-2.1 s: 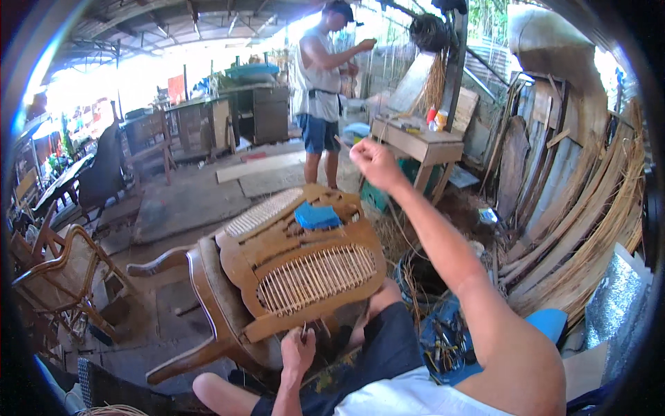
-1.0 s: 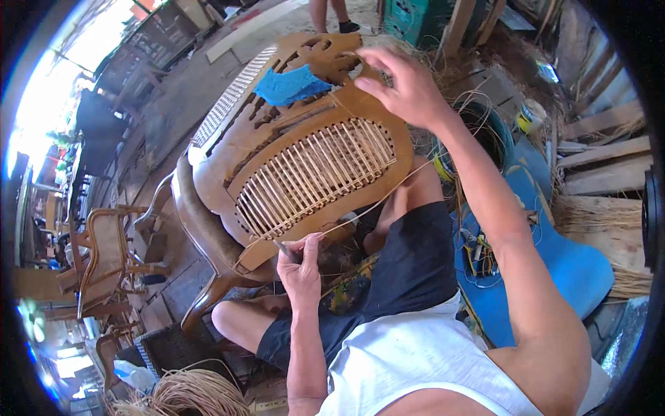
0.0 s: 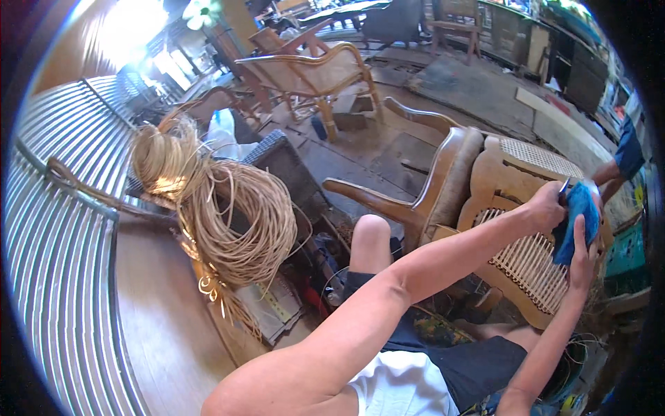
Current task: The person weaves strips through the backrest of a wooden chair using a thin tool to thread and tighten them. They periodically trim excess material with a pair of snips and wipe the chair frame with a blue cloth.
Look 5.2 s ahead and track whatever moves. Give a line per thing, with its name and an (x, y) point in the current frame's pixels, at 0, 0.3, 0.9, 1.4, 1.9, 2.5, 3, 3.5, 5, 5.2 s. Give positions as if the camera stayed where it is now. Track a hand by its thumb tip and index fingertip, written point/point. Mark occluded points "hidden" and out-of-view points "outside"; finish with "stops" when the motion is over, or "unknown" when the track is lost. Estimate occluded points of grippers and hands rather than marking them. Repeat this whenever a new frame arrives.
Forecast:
blue cloth: (578, 222) (566, 189) (626, 294) (560, 173) (626, 283) (561, 195) (563, 205) stops
thin rattan strip: (545, 257) (559, 246) (582, 224) (539, 161) (527, 184) (446, 90) (555, 228) (515, 271) (514, 331) (512, 326)
thin pointed metal tool: (565, 187) (543, 155) (542, 157) (541, 159) (282, 64) (398, 86) (479, 168) hidden (505, 325) (498, 305)
left hand: (571, 214)/(571, 211) (551, 176)/(551, 174) (332, 77)/(329, 72) (551, 179)/(546, 164) (313, 68)/(314, 63) (419, 77)/(418, 76) (488, 185)/(489, 185) (498, 268)/(495, 263) (506, 331)/(508, 327) (504, 318)/(502, 316)
right hand: (576, 216)/(580, 204) (554, 186)/(559, 187) (620, 280)/(622, 288) (555, 190)/(561, 172) (620, 276)/(621, 288) (560, 198)/(573, 183) (591, 276)/(589, 273) (590, 294)/(601, 280) (515, 338)/(524, 328) (514, 339)/(520, 336)

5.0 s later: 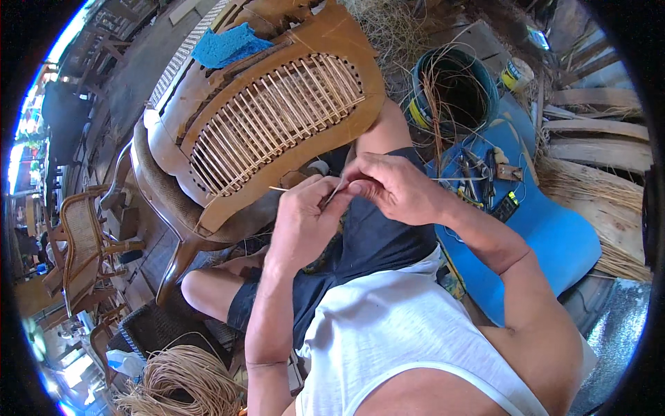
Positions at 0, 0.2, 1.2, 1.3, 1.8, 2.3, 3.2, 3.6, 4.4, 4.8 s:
thin rattan strip: (348, 184) (343, 180) (364, 77) (358, 84) (358, 85) (357, 82) (367, 84) (373, 82) (368, 87) (368, 88)
thin pointed metal tool: (332, 193) (304, 193) (315, 107) (323, 104) (320, 108) (328, 102) (341, 95) stops
left hand: (342, 195)/(339, 188) (326, 188)/(323, 187) (310, 112)/(303, 116) (320, 106)/(312, 107) (314, 113)/(307, 116) (322, 107)/(314, 109) (335, 98)/(325, 96) (331, 98)/(323, 97) stops
right hand: (356, 189)/(350, 169) (362, 182)/(363, 171) (380, 71)/(378, 69) (364, 85)/(365, 80) (362, 86)/(365, 81) (365, 80)/(369, 78) (374, 90)/(380, 85) (382, 88)/(386, 84) (377, 91)/(383, 87) (378, 93)/(382, 86)

